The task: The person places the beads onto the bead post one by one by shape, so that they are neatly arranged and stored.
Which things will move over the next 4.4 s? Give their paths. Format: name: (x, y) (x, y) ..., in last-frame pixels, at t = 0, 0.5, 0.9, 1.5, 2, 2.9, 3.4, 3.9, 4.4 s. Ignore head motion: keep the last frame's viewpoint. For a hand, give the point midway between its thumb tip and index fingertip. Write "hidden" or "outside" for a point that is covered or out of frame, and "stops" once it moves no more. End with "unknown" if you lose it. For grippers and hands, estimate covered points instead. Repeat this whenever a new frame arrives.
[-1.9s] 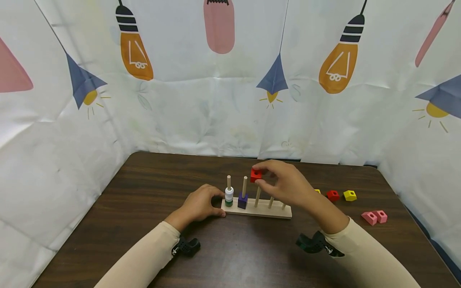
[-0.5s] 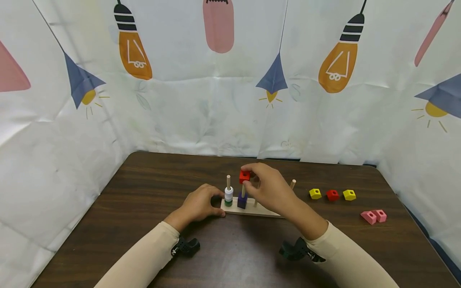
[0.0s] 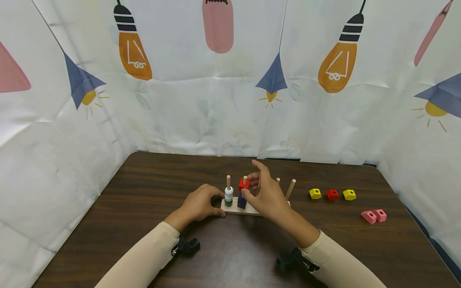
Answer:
yellow pentagon bead: (315, 194) (315, 194) (315, 194) (315, 194) (315, 194) (316, 193) (314, 195) (305, 192) (298, 181)
right hand: (241, 177) (243, 183) (243, 190) (255, 209) (280, 219) (309, 197) (308, 196) (299, 193) (293, 181)

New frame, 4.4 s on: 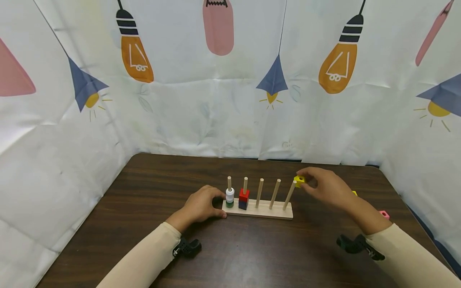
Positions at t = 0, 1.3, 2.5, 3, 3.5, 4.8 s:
yellow pentagon bead: (299, 182) (275, 169) (261, 179) (260, 181) (260, 185) (257, 204)
right hand: (294, 182) (269, 170) (255, 181) (253, 183) (256, 179) (258, 195)

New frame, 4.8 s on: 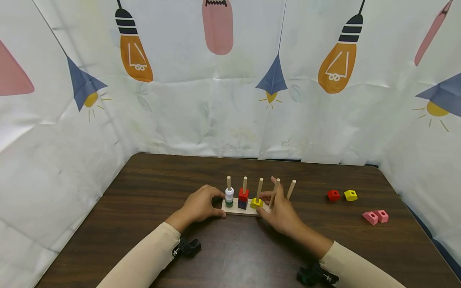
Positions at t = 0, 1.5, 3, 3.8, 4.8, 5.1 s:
red pentagon bead: hidden (331, 196) (311, 192) (306, 177) (284, 170) (276, 172)
right hand: (258, 194) (319, 198) (307, 194) (302, 178) (280, 172) (271, 173)

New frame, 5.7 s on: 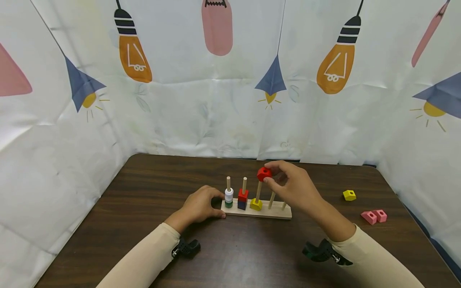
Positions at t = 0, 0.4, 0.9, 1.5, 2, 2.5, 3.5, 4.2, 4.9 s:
red pentagon bead: (264, 174) (261, 177) (261, 180) (259, 191) (257, 198) stops
right hand: (259, 176) (255, 179) (254, 181) (261, 182) (259, 189) (260, 202) (304, 208) (340, 195) (338, 197)

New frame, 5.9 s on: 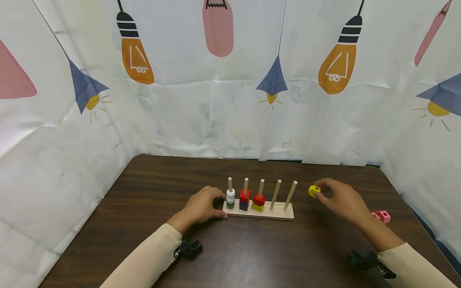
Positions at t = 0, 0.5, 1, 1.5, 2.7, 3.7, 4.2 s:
yellow pentagon bead: (314, 191) (310, 184) (304, 178) (293, 172) (265, 176) (261, 183) (260, 192)
right hand: (311, 192) (307, 186) (301, 180) (290, 174) (261, 177) (255, 182) (261, 181)

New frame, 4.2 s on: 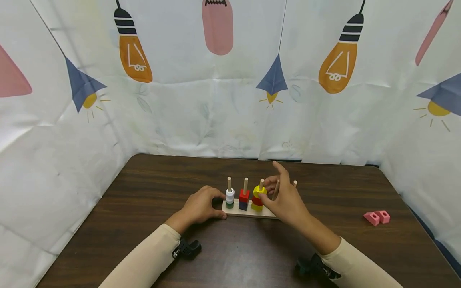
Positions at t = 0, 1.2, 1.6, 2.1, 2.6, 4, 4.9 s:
pink triangle bead: (372, 218) (372, 218) (372, 218) (372, 218) (372, 218) (345, 212) (309, 196)
right hand: (260, 181) (272, 214) (291, 222) (332, 211) (367, 211) (341, 215) (304, 199)

